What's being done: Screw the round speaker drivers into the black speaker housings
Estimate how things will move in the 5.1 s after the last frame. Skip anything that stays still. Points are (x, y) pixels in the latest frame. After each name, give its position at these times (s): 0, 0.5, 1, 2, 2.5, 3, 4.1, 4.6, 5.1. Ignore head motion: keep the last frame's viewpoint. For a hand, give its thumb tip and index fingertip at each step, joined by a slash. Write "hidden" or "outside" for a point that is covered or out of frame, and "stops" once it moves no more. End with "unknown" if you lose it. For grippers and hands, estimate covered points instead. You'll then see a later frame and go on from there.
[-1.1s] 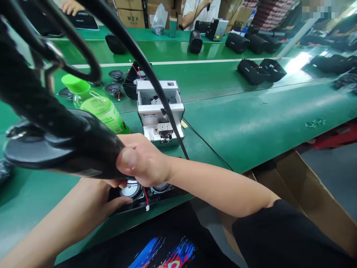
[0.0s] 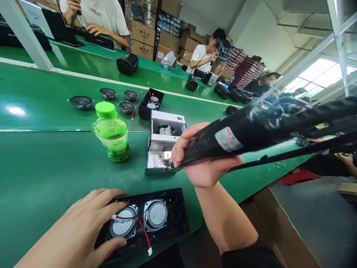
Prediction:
black electric screwdriver: (226, 139) (243, 163) outside outside (280, 211) (215, 128) (121, 185) (115, 208) (137, 185)
black speaker housing with two drivers: (144, 222) (145, 220) (147, 220) (145, 214) (138, 224) (145, 224) stops
left hand: (116, 229)/(122, 209) (116, 229)/(131, 208) (118, 236)/(131, 215) (115, 236)/(132, 215) (113, 228)/(121, 198) (118, 246)/(107, 193) (137, 257)/(117, 189) (138, 253)/(121, 189) (135, 252)/(120, 188)
right hand: (261, 159)/(186, 135) (298, 156)/(206, 141) (164, 255)/outside outside unknown

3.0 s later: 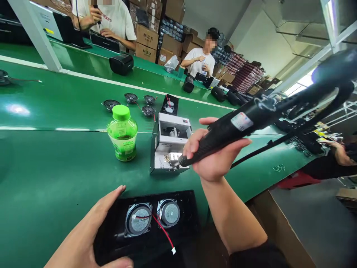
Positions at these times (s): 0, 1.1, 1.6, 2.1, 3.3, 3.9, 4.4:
black electric screwdriver: (226, 132) (149, 181) (147, 200) (157, 183) hidden outside hidden
black speaker housing with two drivers: (151, 223) (152, 220) (154, 220) (153, 222) (157, 219) (153, 216) (151, 217)
left hand: (125, 245)/(115, 192) (145, 254)/(126, 189) (146, 251)/(129, 188) (143, 250)/(128, 188) (143, 245)/(125, 186) (147, 252)/(132, 184) (147, 250)/(133, 183)
right hand: (261, 139)/(198, 125) (169, 180)/(129, 175) (150, 209)/(120, 197) (155, 218)/(128, 177) unknown

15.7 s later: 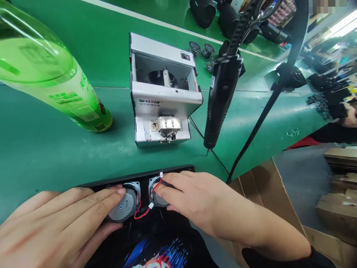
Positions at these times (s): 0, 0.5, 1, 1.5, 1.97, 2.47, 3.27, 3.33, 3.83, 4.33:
black electric screwdriver: (221, 100) (221, 100) (215, 103) outside hidden hidden hidden hidden hidden hidden
black speaker housing with two drivers: (139, 201) (137, 199) (135, 197) (132, 199) (138, 193) (139, 196) hidden hidden hidden (129, 196)
right hand: (168, 201)/(158, 191) (177, 207)/(176, 188) (198, 122)/(193, 98) outside/(284, 58) unknown

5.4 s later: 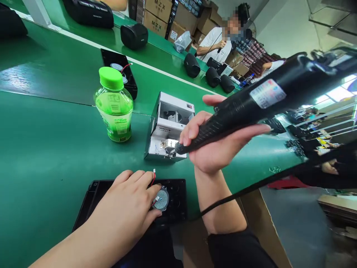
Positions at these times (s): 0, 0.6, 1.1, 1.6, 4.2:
black electric screwdriver: (248, 106) (253, 230) (229, 225) (229, 258) (184, 172)
black speaker housing with two drivers: (134, 205) (127, 203) (127, 201) (129, 203) hidden
right hand: (318, 106)/(202, 105) (253, 204)/(233, 222) (230, 208)/(212, 223) (214, 248)/(189, 247) (207, 170)/(146, 175)

